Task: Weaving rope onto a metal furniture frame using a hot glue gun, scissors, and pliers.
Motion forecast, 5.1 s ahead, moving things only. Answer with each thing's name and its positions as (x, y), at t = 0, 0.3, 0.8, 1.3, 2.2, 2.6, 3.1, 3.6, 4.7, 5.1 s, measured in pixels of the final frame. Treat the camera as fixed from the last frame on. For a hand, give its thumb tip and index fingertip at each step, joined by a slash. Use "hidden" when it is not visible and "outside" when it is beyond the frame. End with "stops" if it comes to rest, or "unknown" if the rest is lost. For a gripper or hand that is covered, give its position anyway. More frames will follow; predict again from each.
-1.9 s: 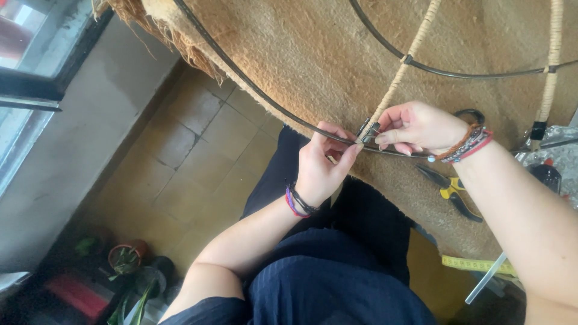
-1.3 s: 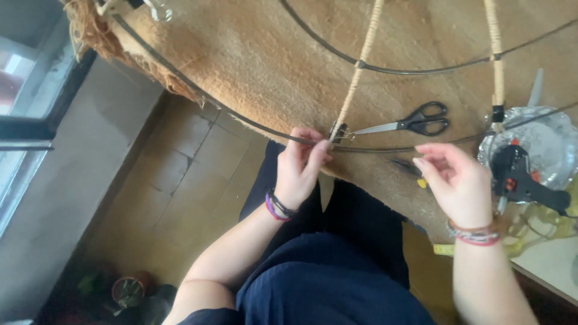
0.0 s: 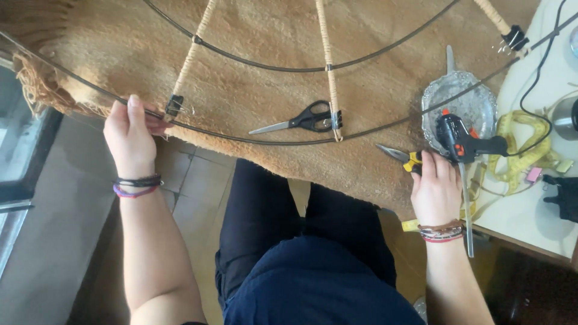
black-handled scissors: (296, 122) (296, 122) (296, 122) (296, 122) (296, 122) (267, 122) (362, 133) (367, 139) (358, 140) (343, 142)
round metal frame with rope-wrapped spokes: (329, 67) (316, 71) stops
left hand: (130, 100)/(152, 113) (124, 83)/(60, 76) (317, 145)/(313, 148) (325, 143)/(319, 144) (321, 145)/(315, 146) (321, 142)/(315, 144) (322, 143)/(313, 144) (325, 145)/(309, 149) (322, 141)/(317, 140) (323, 141)/(318, 142)
right hand: (414, 174)/(424, 154) (367, 159)/(379, 162) (309, 126)/(330, 133) (431, 160)/(443, 189) (307, 128)/(302, 124) (282, 115)/(282, 113) (389, 146)/(373, 133) (383, 162)/(381, 145) (369, 164)/(369, 143) (350, 166)/(360, 143)

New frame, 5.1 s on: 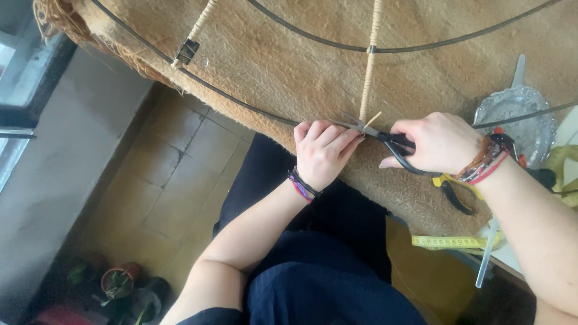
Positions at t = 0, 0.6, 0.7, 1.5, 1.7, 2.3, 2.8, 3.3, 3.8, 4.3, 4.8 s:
black-handled scissors: (383, 137) (383, 134) (405, 127) (430, 61) stops
yellow and black pliers: (443, 181) (443, 181) (443, 181) (443, 181) (443, 181) (443, 181) (443, 181) (443, 181) (445, 179) (450, 187) (367, 127)
short piece of beige rope: (372, 119) (372, 119) (372, 119) (372, 119) (406, 84) (366, 102) (382, 111) hidden hidden hidden hidden
left hand: (362, 132)/(356, 133) (361, 136)/(359, 131) (363, 132)/(358, 129) (363, 136)/(355, 115) (363, 137)/(353, 120) (315, 136)/(305, 125) (322, 132)/(313, 119) (321, 134)/(307, 123) (329, 133)/(314, 125) (329, 131)/(311, 126) (325, 129)/(309, 121)
right hand: (383, 166)/(399, 142) (386, 157)/(398, 139) (397, 156)/(415, 136) (394, 83)/(412, 75) (395, 100)/(409, 96) (350, 111)/(360, 106) (357, 112)/(365, 109) (549, 219)/(553, 224) (453, 198)/(466, 180) (465, 205)/(465, 188) (399, 127)/(388, 113)

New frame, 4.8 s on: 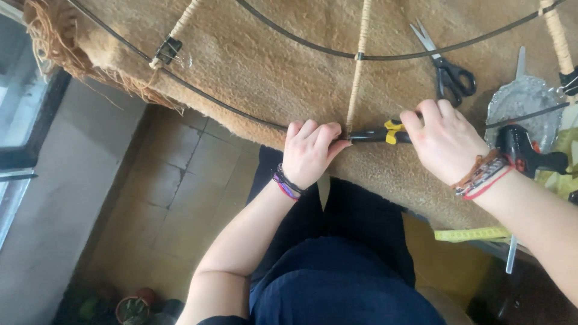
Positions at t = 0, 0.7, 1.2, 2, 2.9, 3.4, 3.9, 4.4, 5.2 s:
yellow and black pliers: (393, 133) (390, 134) (389, 138) (385, 133) (385, 135) (424, 171) stops
black hot glue gun: (522, 152) (522, 152) (522, 152) (522, 152) (522, 152) (522, 152) (521, 151) (553, 152) (447, 129)
left hand: (350, 139)/(335, 133) (351, 141)/(339, 130) (351, 139)/(347, 130) (353, 142)/(351, 128) (353, 141)/(353, 127) (356, 139)/(346, 135) (358, 135)/(347, 137) (359, 135)/(344, 132) (347, 134)/(355, 135)
right hand: (422, 129)/(409, 117) (413, 123)/(404, 116) (417, 128)/(409, 127) (408, 129)/(408, 124) (410, 133)/(409, 131) (427, 184)/(440, 162) (548, 175)/(541, 148) (547, 167)/(560, 169) (452, 148)/(458, 150)

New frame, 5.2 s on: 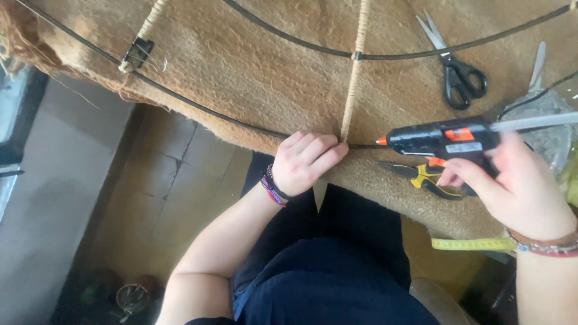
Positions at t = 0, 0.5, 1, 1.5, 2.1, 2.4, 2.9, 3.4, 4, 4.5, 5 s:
black hot glue gun: (447, 142) (411, 137) (407, 147) (409, 145) (411, 147) stops
left hand: (336, 146)/(345, 147) (336, 140)/(342, 145) (324, 129)/(340, 142) (331, 142)/(327, 154) (330, 131)/(322, 154) (330, 130)/(322, 154) (328, 130)/(320, 154) (329, 136)/(322, 155) (330, 131)/(320, 155) (330, 130)/(321, 153) (333, 133)/(328, 144)
right hand: (451, 163)/(458, 164) (413, 150)/(416, 140) (406, 161)/(413, 143) (408, 155)/(408, 161) (411, 157)/(416, 152) (410, 158)/(416, 153) (414, 157)/(415, 151) (411, 157)/(414, 139) (416, 160)/(420, 140) (418, 161)/(418, 137) (413, 159)/(414, 145)

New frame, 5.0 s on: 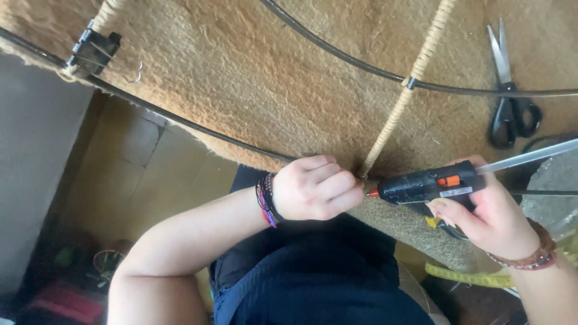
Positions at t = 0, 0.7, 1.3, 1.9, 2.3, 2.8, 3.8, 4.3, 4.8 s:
black hot glue gun: (438, 184) outside (571, 209) (561, 219) stops
left hand: (362, 183)/(352, 190) (367, 181)/(348, 172) (364, 181)/(340, 172) (368, 199)/(345, 195) (369, 201)/(345, 197) (368, 198)/(346, 194) (373, 164)/(367, 143) (369, 166)/(365, 147) (369, 164)/(368, 148)
right hand: (436, 200)/(441, 182) outside (544, 269)/(552, 244) (389, 214)/(362, 193) (384, 209)/(363, 186) (393, 209)/(365, 185) (391, 209)/(364, 183) (390, 208)/(365, 185) (386, 209)/(364, 185)

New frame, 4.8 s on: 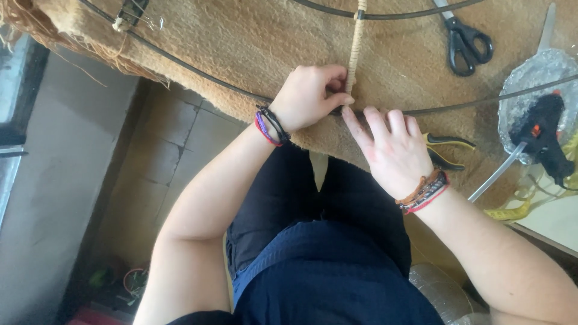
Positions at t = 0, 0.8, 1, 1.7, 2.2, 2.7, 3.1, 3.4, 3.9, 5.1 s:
left hand: (349, 100)/(346, 86) (352, 100)/(346, 88) (352, 101)/(346, 88) (351, 100)/(346, 86) (353, 87)/(345, 83) (358, 102)/(346, 86) (355, 100)/(345, 86) stops
right hand: (370, 135)/(345, 111) (368, 142)/(345, 116) (372, 158)/(355, 124) (344, 159)/(341, 147) (346, 160)/(343, 149) (345, 161)/(344, 150) (349, 150)/(346, 145) (347, 146)/(348, 144) (348, 144)/(349, 143) (566, 194)/outside

